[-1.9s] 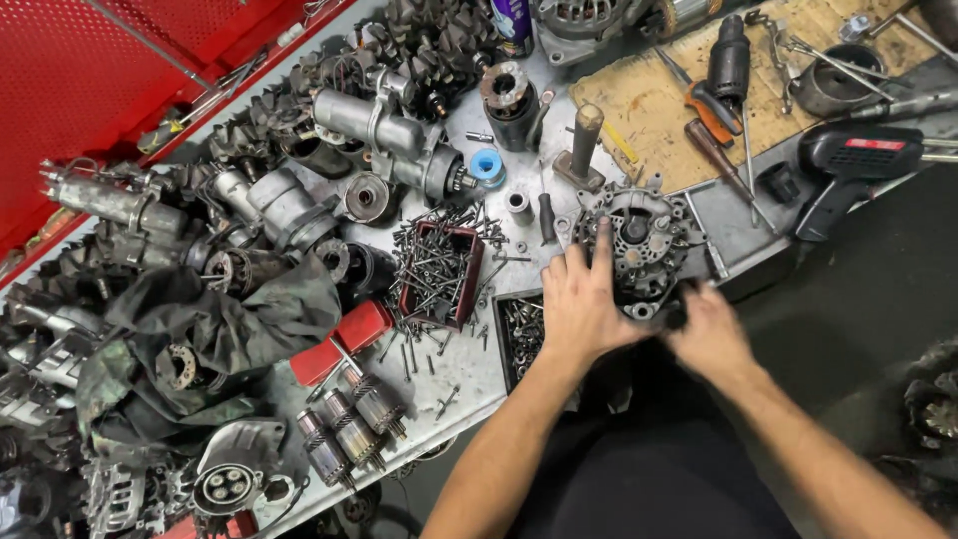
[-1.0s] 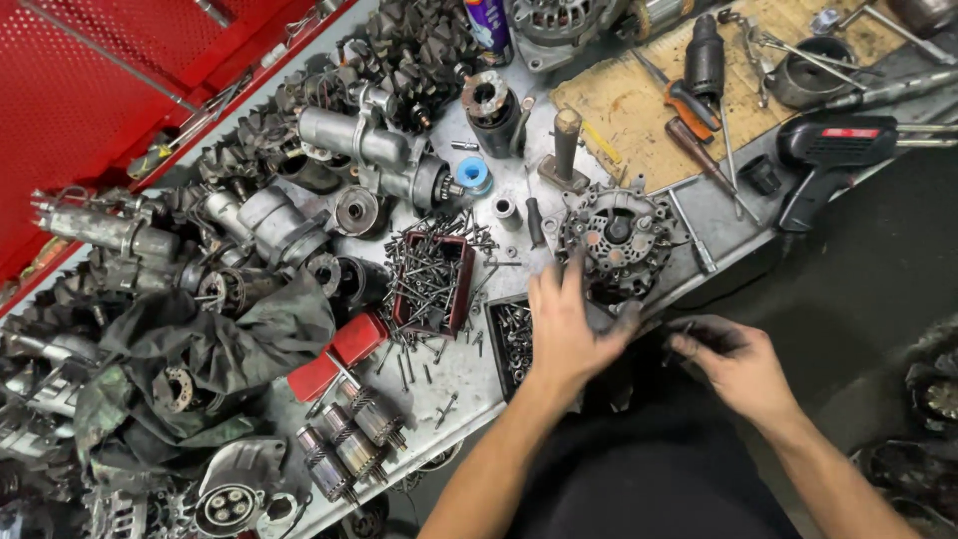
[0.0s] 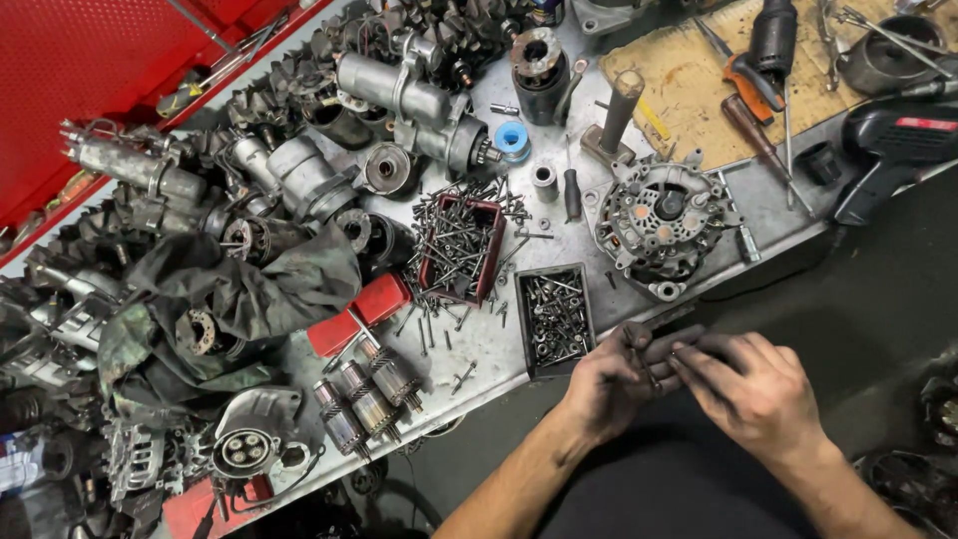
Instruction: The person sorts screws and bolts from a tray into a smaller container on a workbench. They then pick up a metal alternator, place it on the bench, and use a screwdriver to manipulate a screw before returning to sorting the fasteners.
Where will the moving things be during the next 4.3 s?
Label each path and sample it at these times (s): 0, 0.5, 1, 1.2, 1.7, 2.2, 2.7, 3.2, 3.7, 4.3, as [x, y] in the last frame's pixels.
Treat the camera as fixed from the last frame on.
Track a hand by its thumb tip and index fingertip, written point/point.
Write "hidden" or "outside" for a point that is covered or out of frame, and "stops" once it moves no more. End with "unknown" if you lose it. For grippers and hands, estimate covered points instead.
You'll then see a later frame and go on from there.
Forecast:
long thin bolt: [654, 377] [643, 342] [640, 349] [640, 350] [656, 354] [663, 367] [664, 372] [662, 382] [660, 382] [673, 382]
small metal nut: hidden hidden [681, 332] [677, 331] [665, 346] [673, 361] hidden hidden hidden [688, 380]
left hand: [631, 387]/[635, 349] [646, 349]/[653, 323] [658, 360]/[675, 348] [643, 358]/[665, 355] [656, 375]/[664, 367] [658, 384]/[663, 375] [660, 384]/[664, 374] [657, 395]/[663, 396] [651, 402]/[658, 375] [659, 399]/[667, 384]
right hand: [689, 370]/[681, 345] [696, 356]/[702, 341] [692, 337]/[692, 328] [688, 339]/[688, 327] [684, 360]/[672, 336] [694, 383]/[688, 356] [710, 388]/[680, 361] [697, 390]/[678, 371] [684, 388]/[682, 370] [692, 401]/[703, 387]

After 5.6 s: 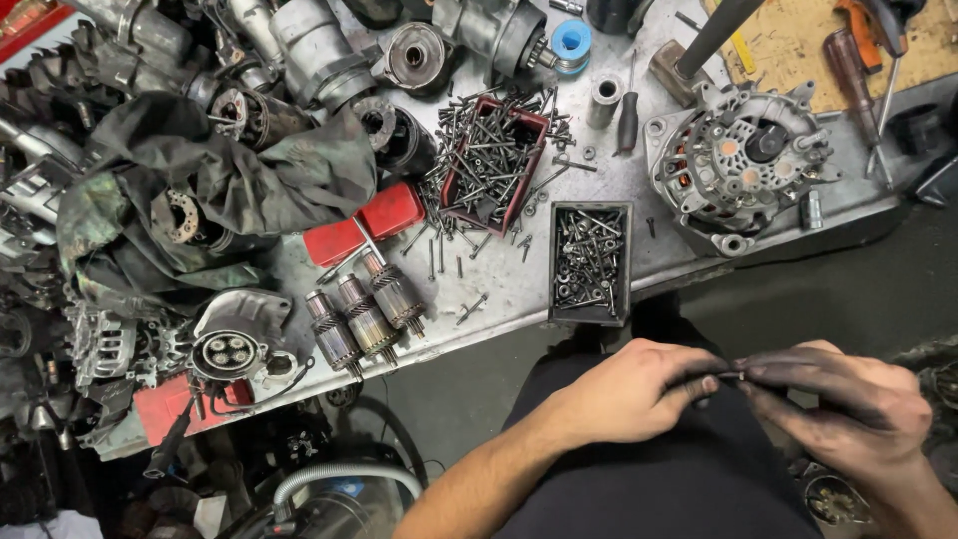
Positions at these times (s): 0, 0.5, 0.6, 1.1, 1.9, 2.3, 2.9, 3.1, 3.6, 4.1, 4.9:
long thin bolt: [726, 376] [721, 373] [725, 373] [726, 372] [748, 384] [730, 366] [732, 383] [729, 377] [715, 358] [703, 352] [687, 348]
small metal nut: [741, 376] [739, 374] [739, 374] [737, 372] [769, 376] [755, 366] [746, 378] [741, 377] [736, 374] stops
left hand: [706, 390]/[723, 372] [693, 392]/[716, 365] [699, 393]/[717, 367] [696, 391]/[719, 366] [725, 399]/[737, 384] [721, 391]/[741, 394] [723, 403]/[728, 404] [718, 393]/[726, 385] [726, 386]/[738, 370] [716, 370]/[727, 374] [714, 373]/[722, 370]
right hand: [749, 401]/[758, 375] [776, 404]/[748, 367] [776, 402]/[752, 368] [757, 393]/[750, 365] [770, 395]/[779, 371] [756, 383]/[763, 368] [769, 403]/[759, 379] [758, 409]/[757, 374] [752, 403]/[755, 363] [746, 400]/[744, 363] [743, 395]/[745, 366]

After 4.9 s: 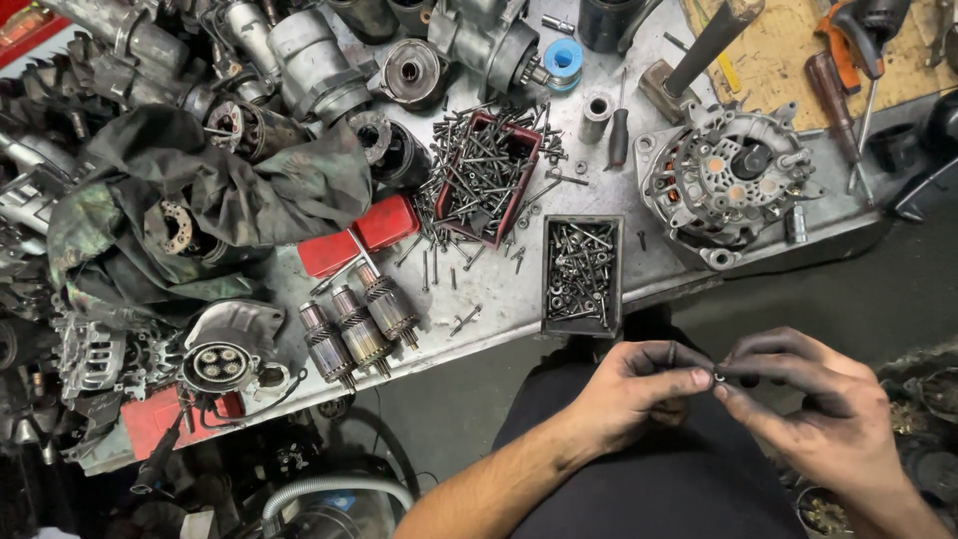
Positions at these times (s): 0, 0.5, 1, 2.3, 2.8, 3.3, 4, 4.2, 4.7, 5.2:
long thin bolt: [672, 356] [681, 370] [706, 383] [709, 383] [709, 372] [716, 381] [721, 381] [723, 386] [713, 392] [711, 379]
left hand: [699, 381]/[707, 378] [706, 398]/[714, 392] [693, 394]/[696, 381] [690, 384]/[696, 382] [691, 386]/[692, 377] [697, 394]/[701, 377] [703, 393]/[710, 379] [705, 399]/[713, 389] [699, 400]/[712, 399] [700, 391]/[703, 377]
right hand: [728, 402]/[729, 373] [726, 417]/[733, 388] [729, 407]/[732, 380] [734, 400]/[730, 376] [729, 392]/[731, 374] [732, 398]/[744, 372] [739, 401]/[743, 381] [741, 410]/[746, 382] [735, 416]/[736, 390] [728, 402]/[735, 372]

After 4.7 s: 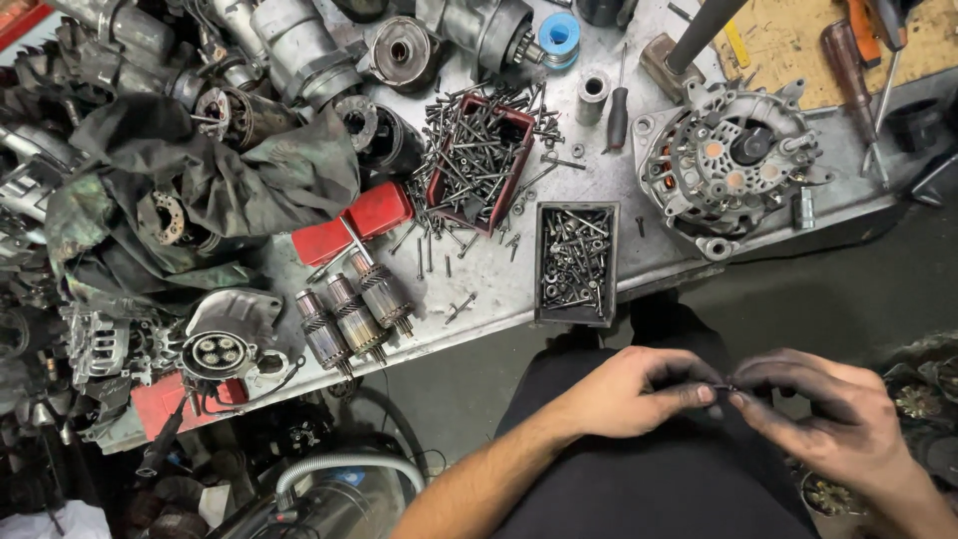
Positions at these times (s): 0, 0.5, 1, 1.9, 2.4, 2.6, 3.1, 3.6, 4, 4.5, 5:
long thin bolt: [718, 388] [717, 375] [715, 373] [723, 365] [668, 334] [662, 327] [651, 327] [661, 341] [661, 334] [665, 353] [620, 359]
small metal nut: [732, 389] [730, 378] [728, 375] [770, 359] [780, 316] [775, 313] [753, 322] [709, 345] [705, 351] [700, 363] [654, 376]
left hand: [703, 396]/[717, 394] [704, 388]/[708, 372] [693, 385]/[700, 369] [711, 381]/[729, 365] [660, 316]/[694, 303] [660, 326]/[681, 278] [646, 314]/[652, 289] [667, 322]/[677, 306] [686, 355]/[695, 342] [684, 374]/[684, 359] [642, 381]/[645, 372]
right hand: [742, 412]/[743, 386] [735, 398]/[743, 367] [738, 398]/[742, 366] [764, 375]/[779, 359] [796, 327]/[780, 313] [794, 316]/[778, 311] [766, 337]/[768, 317] [710, 366]/[724, 340] [713, 369]/[732, 333] [715, 386]/[729, 355] [666, 393]/[664, 374]

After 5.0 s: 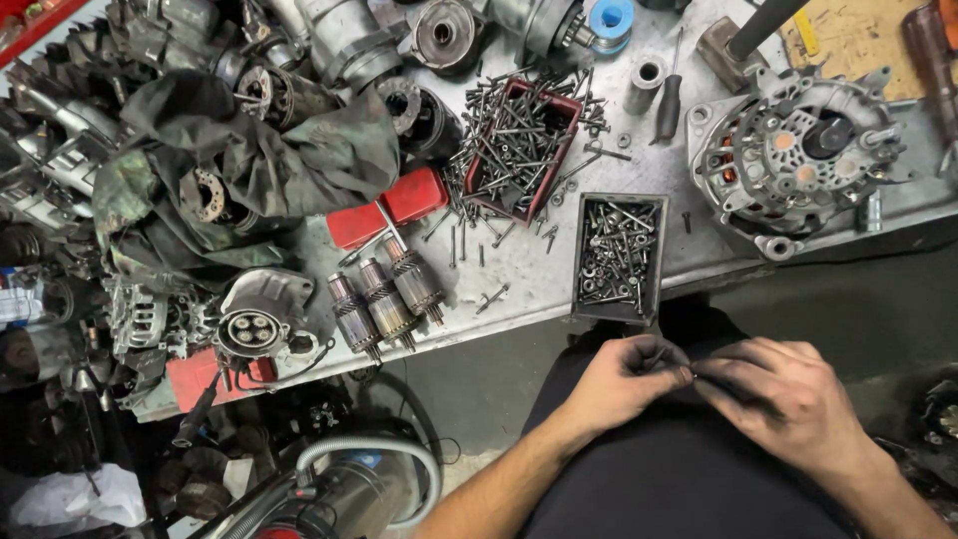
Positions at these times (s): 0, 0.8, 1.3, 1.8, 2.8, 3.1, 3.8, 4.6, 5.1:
black plastic tray of fasteners: [620, 258] [622, 256] [640, 243] stops
long thin bolt: [659, 356] hidden hidden hidden [672, 330] [672, 336] [682, 349] [696, 344] [700, 357]
small metal nut: [695, 376] hidden hidden hidden [685, 328] [684, 333] [696, 336] [710, 339] hidden
left hand: [681, 380]/[684, 371] [622, 347]/[601, 281] [610, 319]/[605, 291] [606, 210]/[590, 224] [664, 344]/[659, 335] [665, 349]/[659, 342] [673, 360]/[666, 350] [671, 364]/[674, 339] [688, 370]/[686, 359]
right hand: [707, 394]/[706, 374] [665, 361]/[657, 339] [711, 309]/[714, 289] [675, 301]/[682, 284] [693, 347]/[700, 332] [697, 354]/[698, 332] [717, 367]/[705, 347] [718, 358]/[718, 340] [720, 370]/[720, 354]

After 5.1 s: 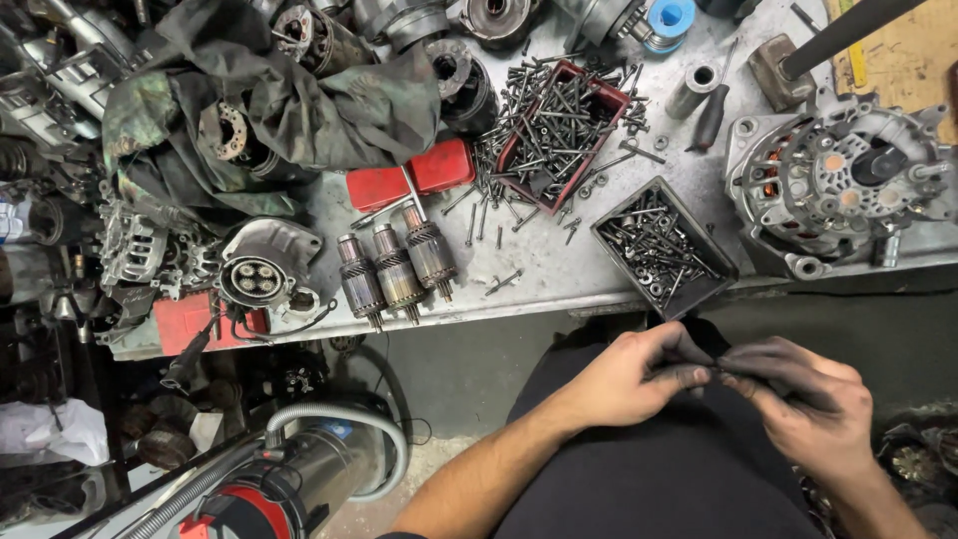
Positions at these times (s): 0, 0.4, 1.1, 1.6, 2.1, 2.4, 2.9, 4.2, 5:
right hand: [727, 384]/[731, 368] [722, 378]/[729, 367] [719, 381]/[718, 366] [748, 406]/[736, 379] [720, 377]/[719, 362] [720, 379]/[724, 364] [723, 393]/[719, 372] [755, 376]/[759, 355] [739, 398]/[758, 381]

